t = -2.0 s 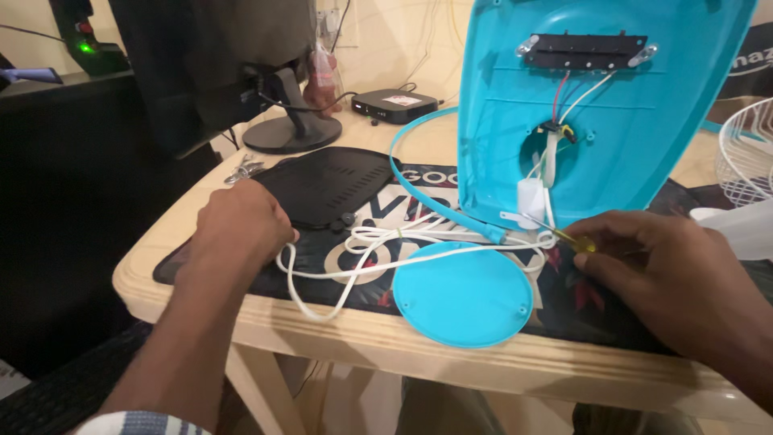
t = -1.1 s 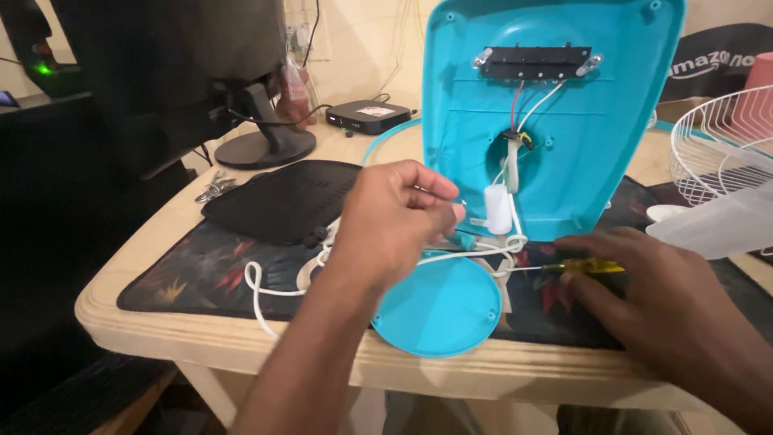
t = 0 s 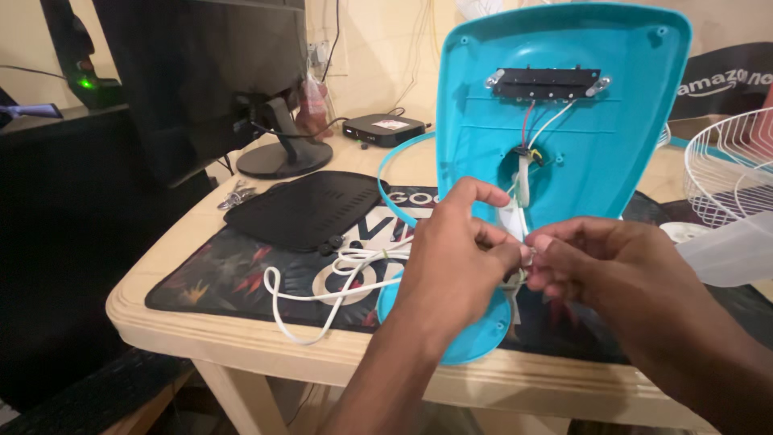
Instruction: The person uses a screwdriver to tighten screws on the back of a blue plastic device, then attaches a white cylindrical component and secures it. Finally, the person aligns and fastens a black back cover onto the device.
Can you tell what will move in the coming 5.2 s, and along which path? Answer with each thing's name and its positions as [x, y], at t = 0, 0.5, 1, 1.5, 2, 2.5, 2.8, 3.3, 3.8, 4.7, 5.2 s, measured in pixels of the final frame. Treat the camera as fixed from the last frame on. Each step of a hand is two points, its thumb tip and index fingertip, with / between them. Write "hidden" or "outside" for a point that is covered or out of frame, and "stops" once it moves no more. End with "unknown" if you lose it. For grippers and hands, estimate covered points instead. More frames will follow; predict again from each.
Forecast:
white cylindrical capacitor: [512, 221] [506, 219] [510, 218] [518, 171] [533, 179] [552, 162] [550, 149] [553, 140] [558, 138] [584, 135] [582, 137]
small metal screw: [530, 250] [550, 234] hidden hidden hidden hidden hidden hidden hidden hidden hidden
left hand: [518, 253]/[501, 208] [509, 224]/[487, 205] [512, 234]/[497, 205] [524, 175]/[517, 171] [525, 181]/[530, 181] [506, 150]/[484, 162] [519, 193]/[482, 145] [487, 161]/[479, 141] [513, 140]/[451, 76] [572, 147]/[458, 43] [543, 161]/[568, 116]
right hand: [544, 247]/[535, 254] [564, 229]/[556, 245] [585, 239]/[570, 243] [599, 210]/[583, 218] [549, 208]/[539, 197] [567, 184]/[560, 171] [571, 168]/[563, 158] [578, 150]/[568, 155] [577, 150]/[568, 153] [605, 144]/[599, 150] [612, 140]/[604, 149]

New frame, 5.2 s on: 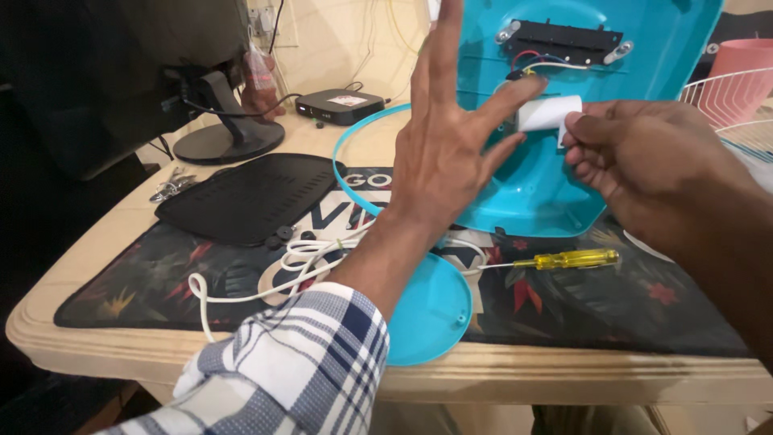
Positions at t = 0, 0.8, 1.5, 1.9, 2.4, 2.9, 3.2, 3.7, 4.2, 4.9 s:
white cylindrical capacitor: [548, 114] [547, 111] [543, 112] [537, 114] [525, 109] stops
left hand: [510, 140]/[535, 90] [528, 135]/[528, 107] [518, 132]/[523, 103] [515, 136]/[516, 108] [505, 133]/[502, 104] stops
right hand: [579, 117]/[570, 126] [586, 160]/[585, 158] [600, 154]/[588, 156] [586, 154]/[581, 153] [578, 137]/[575, 142] [554, 154]/[558, 149] [554, 150]/[559, 146] [550, 146]/[554, 141] [543, 145]/[548, 143] [554, 140]/[538, 149]

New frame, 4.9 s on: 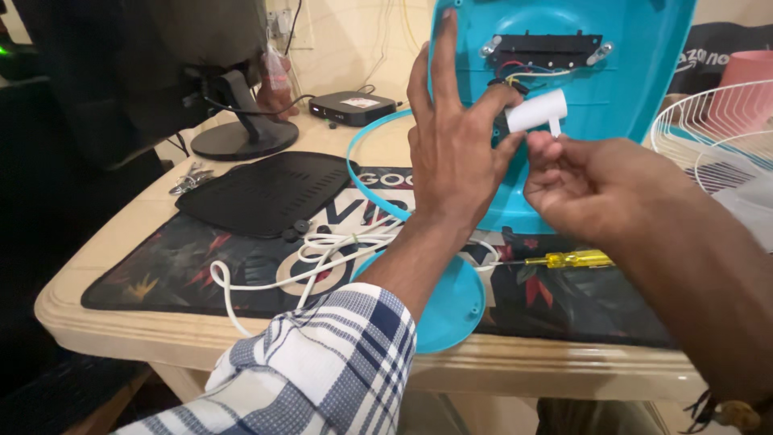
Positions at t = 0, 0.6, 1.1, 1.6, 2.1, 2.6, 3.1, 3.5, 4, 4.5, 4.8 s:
right hand: [564, 141]/[548, 150] [546, 133]/[554, 148] [559, 133]/[536, 148] [541, 129]/[556, 150] [553, 125]/[555, 160] [573, 122]/[546, 156] [553, 136]/[549, 143] [572, 152]/[556, 155] [560, 136]/[556, 150] [568, 156]/[562, 146] [559, 128]/[561, 151]

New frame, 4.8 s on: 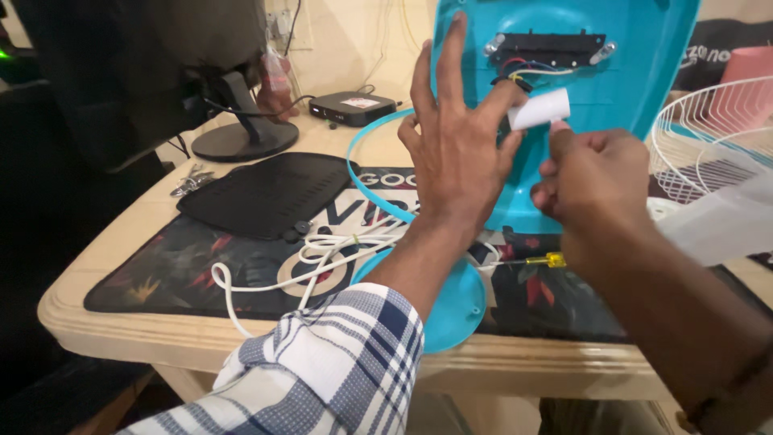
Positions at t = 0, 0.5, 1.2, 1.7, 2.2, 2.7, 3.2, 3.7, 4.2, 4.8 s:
yellow-handled screwdriver: [553, 260] [553, 260] [553, 260] [553, 260] [561, 259] [547, 241] [591, 189] [583, 191] [588, 181] [584, 180]
right hand: [561, 128]/[563, 151] [567, 149]/[586, 145] [557, 141]/[557, 149] [558, 169]/[538, 168] [584, 270]/[564, 243] [568, 256]/[573, 246] [595, 206]/[595, 214] [594, 203]/[593, 215] [595, 193]/[610, 208] [601, 181]/[613, 200]

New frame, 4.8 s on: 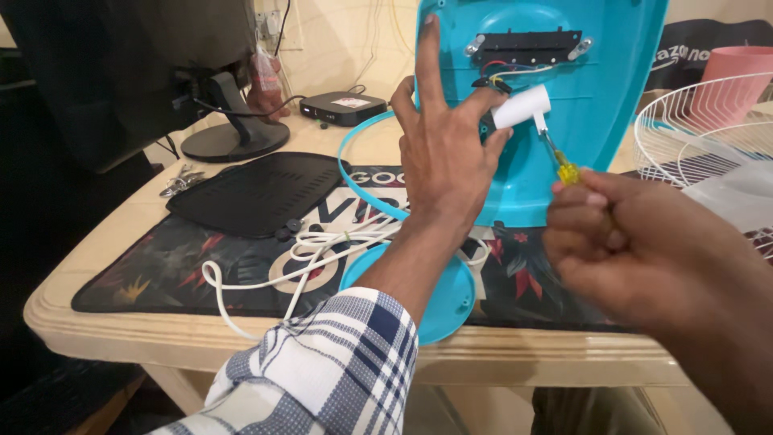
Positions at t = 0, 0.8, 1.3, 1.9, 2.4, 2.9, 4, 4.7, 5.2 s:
yellow-handled screwdriver: [569, 174] [559, 159] [563, 155] [570, 177] [578, 173] [557, 144] [557, 148] [574, 177] [587, 178]
right hand: [587, 174]/[598, 193] [562, 158]/[567, 187] [588, 149]/[599, 169] [580, 151]/[555, 171] [585, 148]/[585, 167] [594, 154]/[596, 147] [589, 152]/[581, 155] [577, 154]/[562, 173] [576, 203]/[578, 174]

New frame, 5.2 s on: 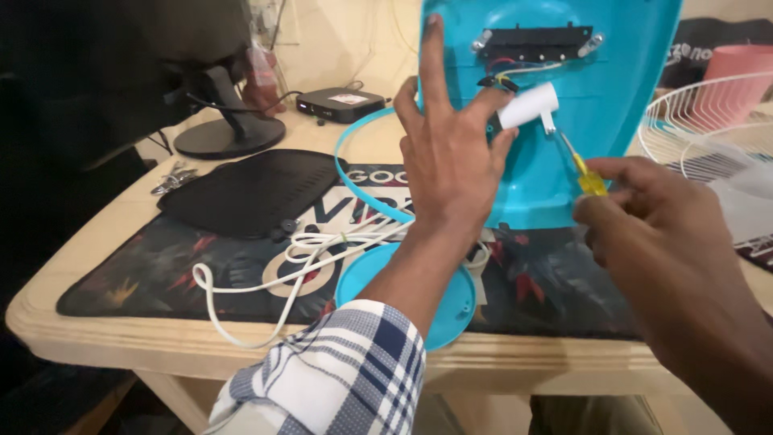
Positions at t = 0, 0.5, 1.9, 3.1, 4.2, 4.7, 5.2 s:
yellow-handled screwdriver: [589, 181] [587, 176] [571, 147] [582, 172] [573, 163] [579, 162] [570, 154]
right hand: [579, 207]/[580, 178] [588, 194]/[582, 169] [584, 172]/[577, 148] [585, 156]/[588, 175] [585, 159]/[547, 156] [605, 146]/[600, 164] [581, 154]/[586, 168]

